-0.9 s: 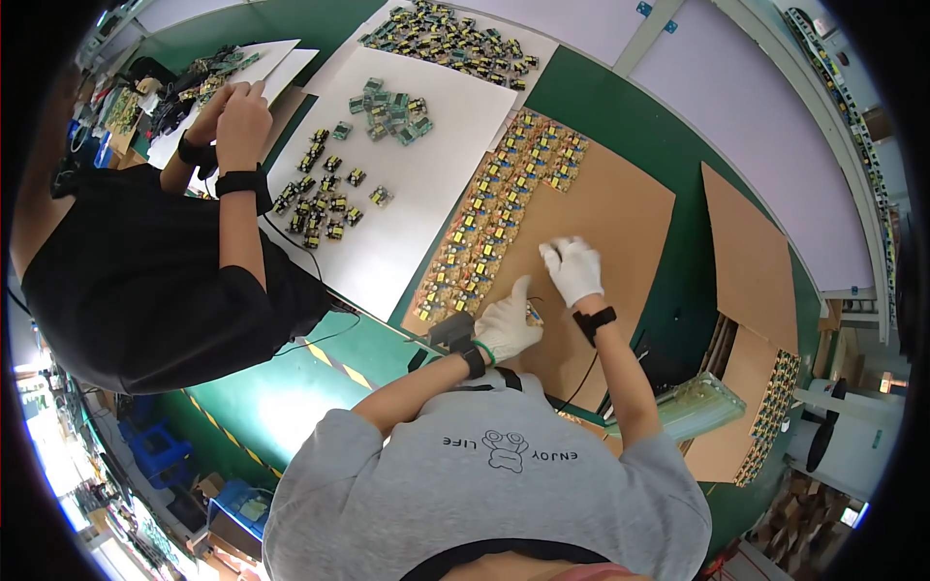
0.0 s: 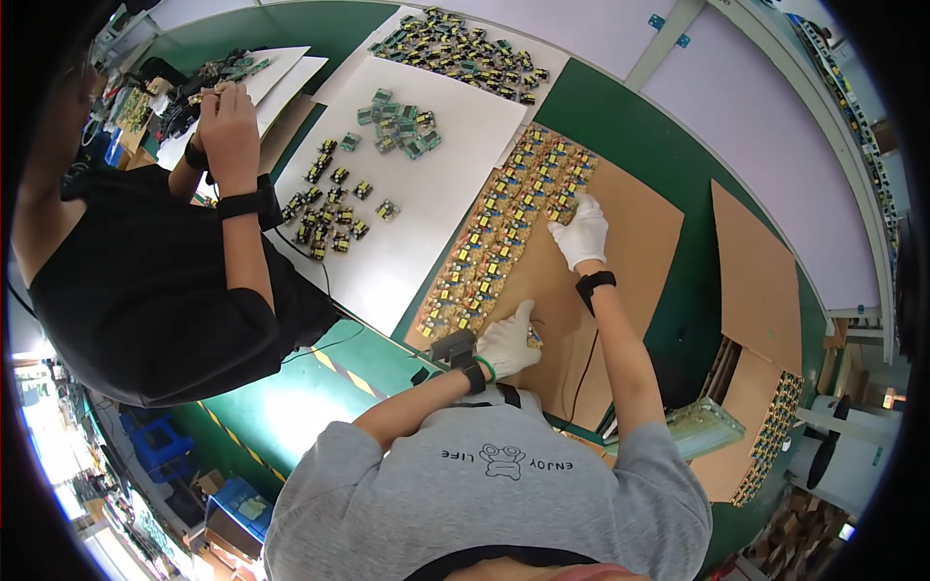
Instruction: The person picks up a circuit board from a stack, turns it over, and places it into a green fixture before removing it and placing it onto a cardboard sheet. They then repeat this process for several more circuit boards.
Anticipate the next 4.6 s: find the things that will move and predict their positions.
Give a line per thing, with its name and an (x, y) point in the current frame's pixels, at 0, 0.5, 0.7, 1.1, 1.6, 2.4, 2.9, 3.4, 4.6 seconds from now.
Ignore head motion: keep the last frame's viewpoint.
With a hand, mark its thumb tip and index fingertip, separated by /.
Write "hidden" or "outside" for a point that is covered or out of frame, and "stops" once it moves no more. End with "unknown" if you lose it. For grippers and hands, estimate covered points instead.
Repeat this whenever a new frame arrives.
small yellow circuit board: (533, 336) (535, 336) (532, 334) (546, 316) (536, 329) (551, 313) (561, 307) (545, 250) (547, 236)
small yellow circuit board: hidden hidden hidden (543, 333) (539, 329) (532, 324) (527, 318) (525, 319) (543, 257)
left hand: (536, 353)/(523, 302) (536, 353)/(525, 303) (538, 351)/(522, 299) (546, 336)/(532, 273) (542, 332)/(534, 298) (538, 330)/(523, 275) (520, 338)/(516, 303) (522, 336)/(512, 317) (531, 302)/(517, 281)
right hand: (558, 218)/(576, 196) (550, 223)/(570, 198) (552, 226)/(572, 202) (551, 292)/(543, 301) (538, 287)/(540, 307) (565, 282)/(551, 296) (550, 315)/(565, 289) (536, 262)/(555, 219) (602, 257)/(558, 254)

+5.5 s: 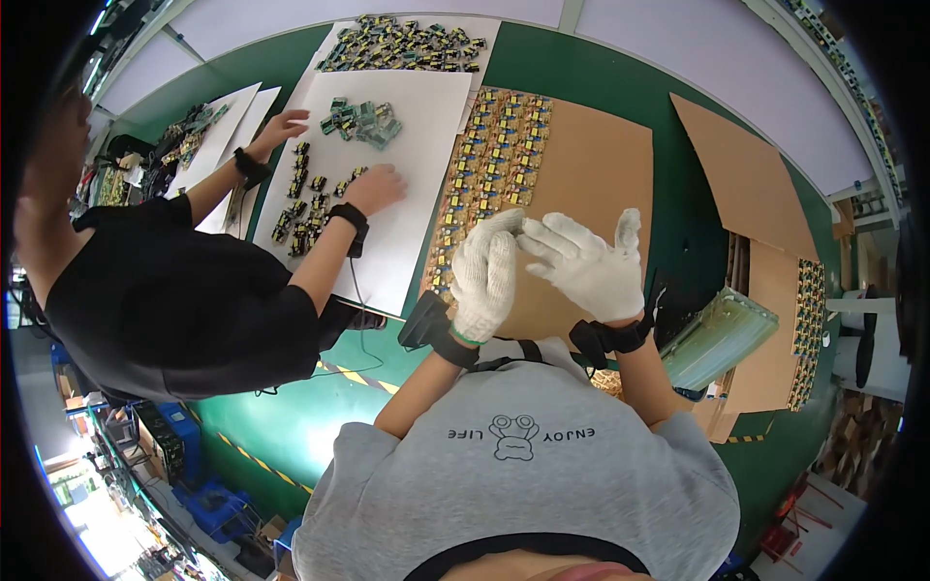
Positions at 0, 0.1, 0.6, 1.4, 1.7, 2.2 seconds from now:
left hand: (507, 238)/(513, 217) (502, 243)/(511, 220) (501, 259)/(515, 240) stops
right hand: (634, 215)/(551, 216) (637, 221)/(544, 223) (648, 236)/(542, 255) (667, 235)/(595, 280) (665, 236)/(592, 280) (671, 244)/(597, 272)

